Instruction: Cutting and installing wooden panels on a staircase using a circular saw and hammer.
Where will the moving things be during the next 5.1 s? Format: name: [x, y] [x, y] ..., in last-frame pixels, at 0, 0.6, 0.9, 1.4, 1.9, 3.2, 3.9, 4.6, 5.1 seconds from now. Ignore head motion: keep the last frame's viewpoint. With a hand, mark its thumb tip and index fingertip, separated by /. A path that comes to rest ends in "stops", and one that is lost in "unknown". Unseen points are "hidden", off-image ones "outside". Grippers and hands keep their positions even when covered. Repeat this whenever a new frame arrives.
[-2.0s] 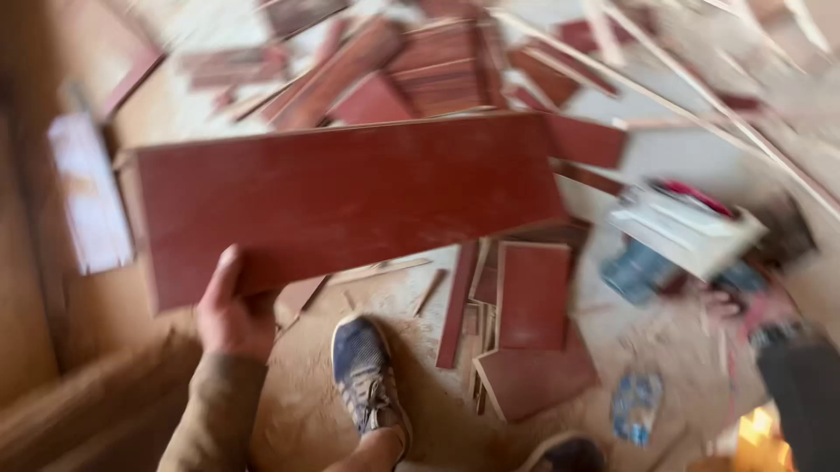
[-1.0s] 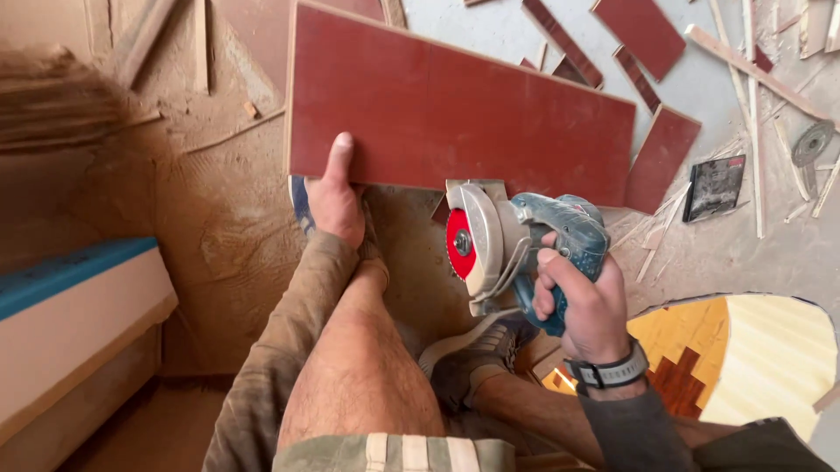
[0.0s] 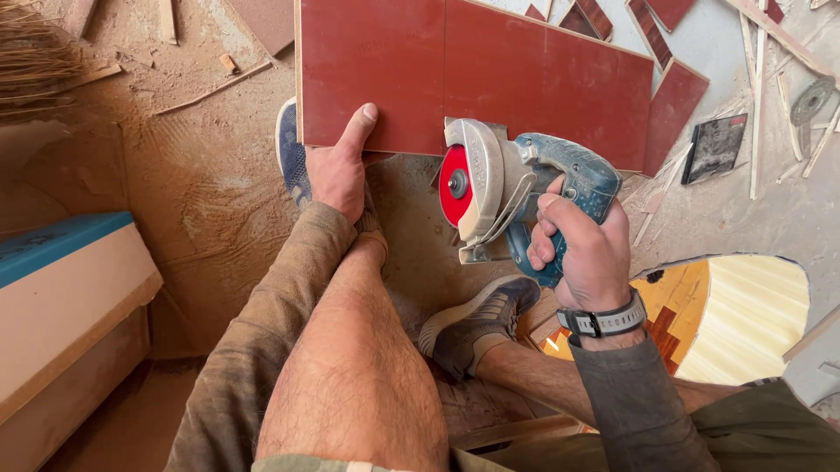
red laminated wooden panel: [440, 81] [439, 78] [439, 75] [436, 70] [432, 68] [406, 66] [390, 58] [377, 56] [369, 54]
blue circular saw with red blade: [522, 194] [521, 192] [520, 190] [517, 183] [514, 173] [515, 126] [517, 96] [518, 72] [520, 58]
left hand: [367, 98]/[341, 104] [366, 97]/[340, 101] [367, 94]/[340, 101] [364, 95]/[339, 99] [363, 95]/[336, 100] [370, 91]/[343, 93] [369, 92]/[346, 92] [374, 97]/[349, 88] [376, 103]/[352, 89]
right hand: [542, 201]/[547, 193] [541, 199]/[546, 191] [539, 197]/[545, 190] [537, 188]/[541, 181] [534, 178]/[539, 172] [533, 131]/[538, 128] [534, 105]/[537, 102] [535, 76]/[536, 72] [537, 55]/[538, 55]

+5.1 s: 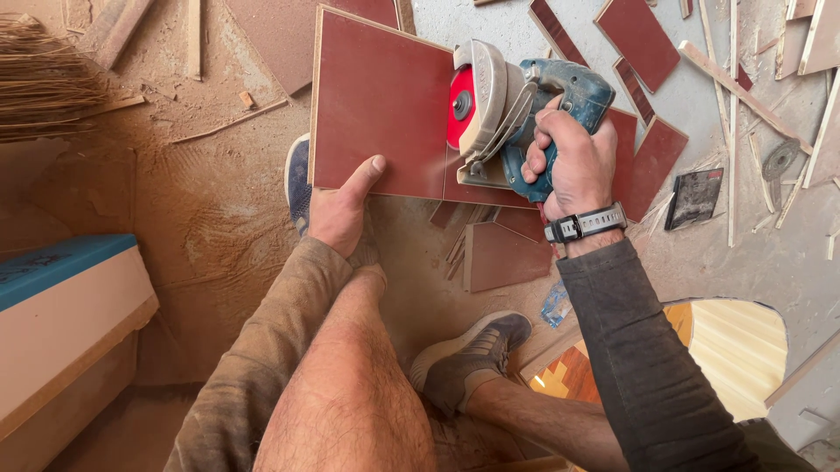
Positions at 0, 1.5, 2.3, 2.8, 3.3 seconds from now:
blue circular saw with red blade: [525, 121] [595, 115] [545, 125] [544, 116] [549, 110]
right hand: [540, 120]/[542, 120] [617, 113]/[618, 100] [554, 141]/[560, 129] [553, 133]/[559, 121] [556, 124]/[562, 113]

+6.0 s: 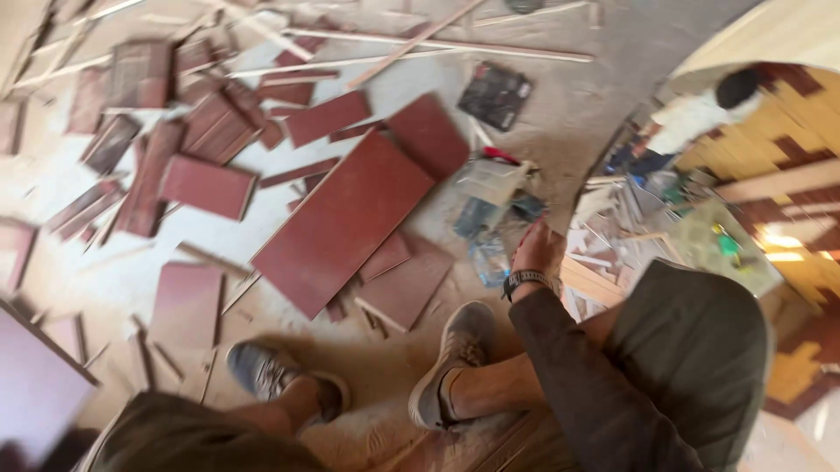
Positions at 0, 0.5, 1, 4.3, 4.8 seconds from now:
right hand: [537, 220]/[537, 229] [413, 276]/[416, 280] [379, 287]/[381, 294] unknown

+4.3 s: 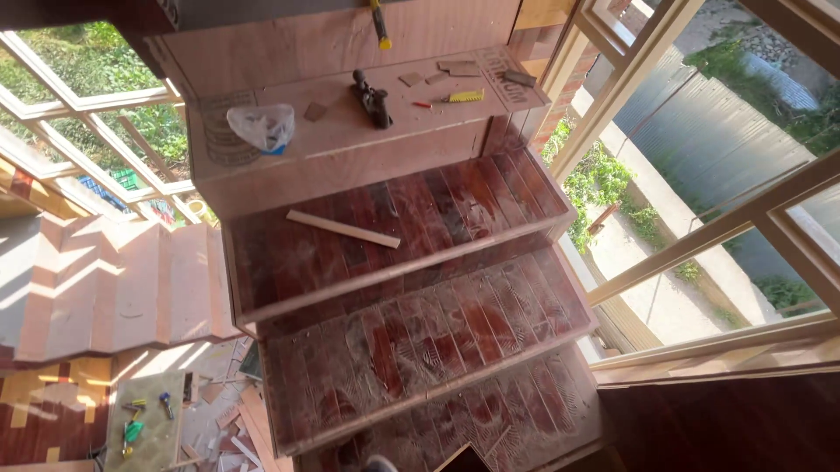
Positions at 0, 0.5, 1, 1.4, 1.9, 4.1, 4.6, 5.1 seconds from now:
red laminated wooden panel: hidden hidden [463, 114] [466, 132] [468, 134] [449, 145] stops

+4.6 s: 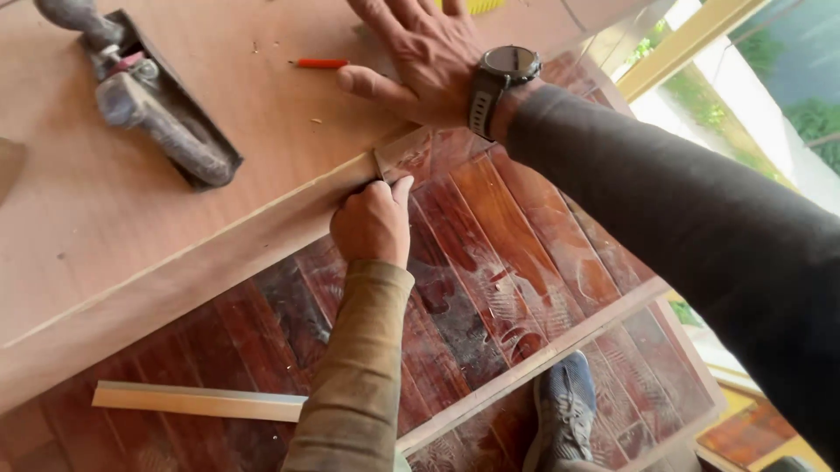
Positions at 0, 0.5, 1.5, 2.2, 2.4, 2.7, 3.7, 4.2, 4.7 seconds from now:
red laminated wooden panel: [427, 151] [432, 154] [436, 148] [429, 136] [471, 127] [473, 118] [450, 130] stops
left hand: [413, 178]/[393, 208] [413, 182]/[397, 208] [414, 180]/[393, 207] [408, 179]/[387, 202] [399, 185]/[388, 202] [388, 197]/[388, 206] [362, 261]/[355, 273] [223, 417]/[220, 363] [108, 383]/[114, 350]

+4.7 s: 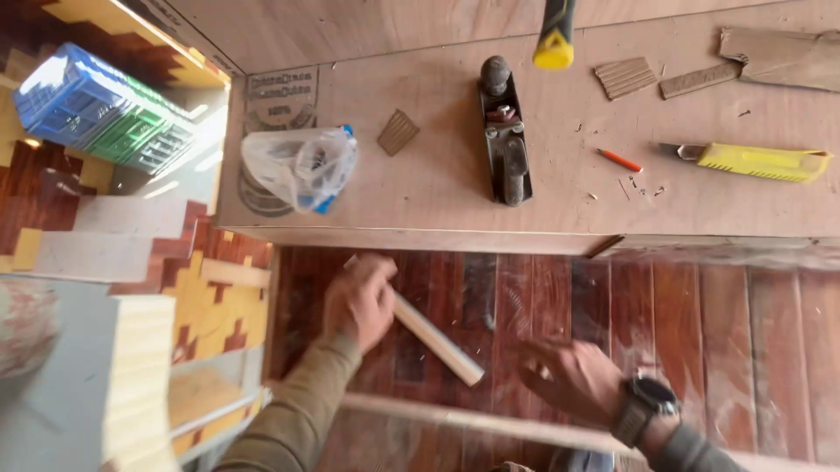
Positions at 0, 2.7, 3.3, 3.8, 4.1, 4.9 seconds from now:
yellow-handled hammer: [556, 29] hidden [673, 419] [605, 420] [591, 414] [577, 382]
clear plastic bag of nails: [299, 167] [824, 7] [742, 53] [795, 51] stops
left hand: [382, 284]/[392, 268] outside/[766, 14] [737, 58]/[732, 66] [722, 21]/[737, 1] [784, 57]/[793, 58] [682, 292]/[657, 299]

